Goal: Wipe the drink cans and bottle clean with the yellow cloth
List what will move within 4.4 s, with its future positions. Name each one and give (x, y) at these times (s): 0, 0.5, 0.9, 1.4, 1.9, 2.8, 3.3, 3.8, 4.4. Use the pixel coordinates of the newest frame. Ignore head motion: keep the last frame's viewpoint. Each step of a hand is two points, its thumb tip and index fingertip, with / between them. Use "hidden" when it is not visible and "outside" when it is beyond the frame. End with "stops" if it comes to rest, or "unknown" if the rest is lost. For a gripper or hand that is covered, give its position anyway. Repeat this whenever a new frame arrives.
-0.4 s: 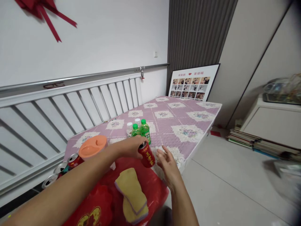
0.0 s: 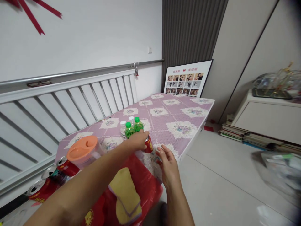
red drink can: (148, 145) (147, 143) (147, 142) (147, 140) stops
red drink can: (41, 190) (41, 190) (41, 190) (41, 190) (41, 190) (47, 185) (47, 185) (31, 194) (64, 206)
left hand: (145, 147)/(148, 135) (145, 144)/(149, 136) (146, 141)/(149, 134) (151, 144)/(153, 134) (109, 208)/(117, 188) (42, 187)/(32, 178) (46, 185)/(37, 177) (32, 193)/(22, 184) (67, 209)/(60, 197)
right hand: (159, 149)/(161, 145) (160, 148)/(160, 145) (159, 148)/(158, 146) (150, 149)/(150, 146) (136, 153)/(138, 149) unknown

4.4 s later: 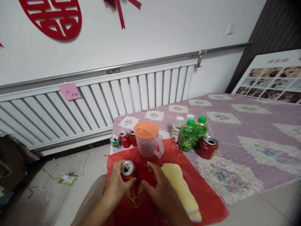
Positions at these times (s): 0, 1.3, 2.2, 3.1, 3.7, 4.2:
red drink can: (128, 172) (130, 177) (130, 175) (129, 173) (133, 176) (134, 176)
left hand: (132, 176)/(127, 164) (130, 183)/(127, 166) (128, 184)/(127, 163) (125, 181)/(124, 160) (126, 183)/(126, 163) (127, 183)/(126, 163)
right hand: (146, 181)/(147, 163) (135, 189)/(137, 162) (137, 187)/(137, 162) (141, 189)/(146, 179) (158, 146)/(167, 143) (145, 135)/(151, 145)

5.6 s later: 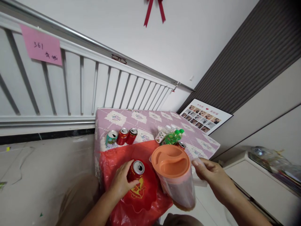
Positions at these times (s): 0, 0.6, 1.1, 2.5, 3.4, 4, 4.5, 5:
clear pitcher with orange lid: (176, 176) (173, 178) (172, 177) (169, 175) stops
right hand: (192, 159)/(202, 175) (180, 158)/(187, 169) (176, 159)/(186, 169) (169, 157)/(180, 167) (168, 156)/(177, 166) (167, 155)/(176, 165) (167, 155)/(177, 164) (166, 156)/(174, 165)

